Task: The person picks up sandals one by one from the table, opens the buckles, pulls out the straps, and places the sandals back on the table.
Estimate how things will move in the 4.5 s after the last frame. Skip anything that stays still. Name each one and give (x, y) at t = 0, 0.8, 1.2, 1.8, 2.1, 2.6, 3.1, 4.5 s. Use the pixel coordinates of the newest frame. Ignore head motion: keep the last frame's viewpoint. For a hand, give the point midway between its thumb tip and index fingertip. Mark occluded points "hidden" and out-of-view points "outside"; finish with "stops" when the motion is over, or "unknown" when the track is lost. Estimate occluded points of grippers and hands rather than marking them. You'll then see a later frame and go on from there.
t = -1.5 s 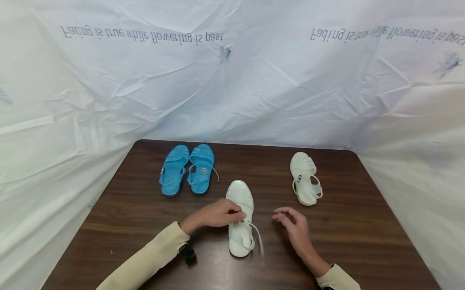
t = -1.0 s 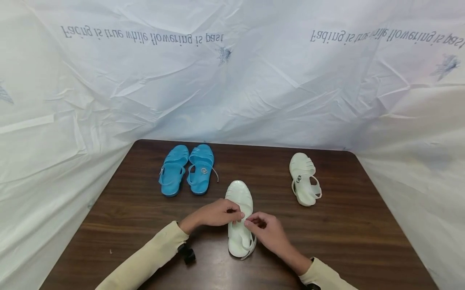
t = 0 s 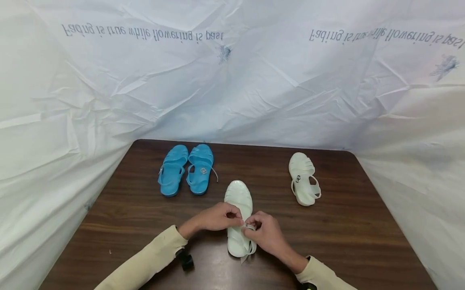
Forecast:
left hand: (243, 227) (234, 220) (233, 214) (246, 225) (244, 226) (242, 223) (241, 222) (239, 228)

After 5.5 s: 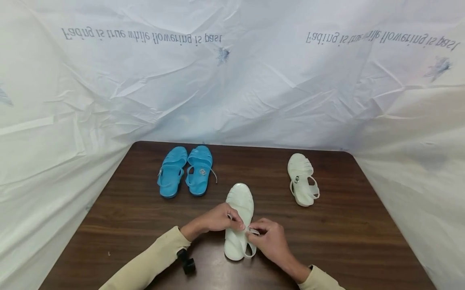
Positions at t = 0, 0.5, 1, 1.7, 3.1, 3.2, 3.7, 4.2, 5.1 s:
white sandal: (238, 222) (238, 221) (242, 222) (241, 223) (241, 222) (242, 222) (241, 220) (244, 213) (280, 180)
left hand: (245, 230) (242, 227) (240, 216) (255, 210) (236, 235) (236, 235) (237, 231) (240, 224) (275, 189)
right hand: (249, 234) (253, 231) (252, 229) (257, 219) (252, 232) (253, 232) (248, 234) (255, 221) (297, 187)

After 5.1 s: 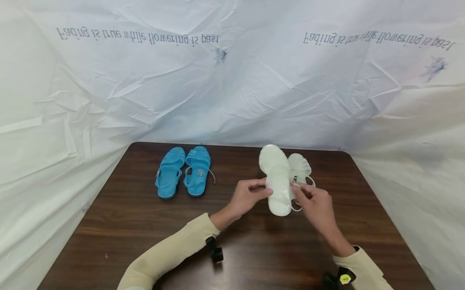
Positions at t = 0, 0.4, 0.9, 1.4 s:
white sandal: (278, 180) (303, 170) (328, 168) (330, 175)
left hand: (273, 188) (301, 175) (324, 170) (299, 173)
right hand: (296, 187) (323, 174) (350, 170) (353, 177)

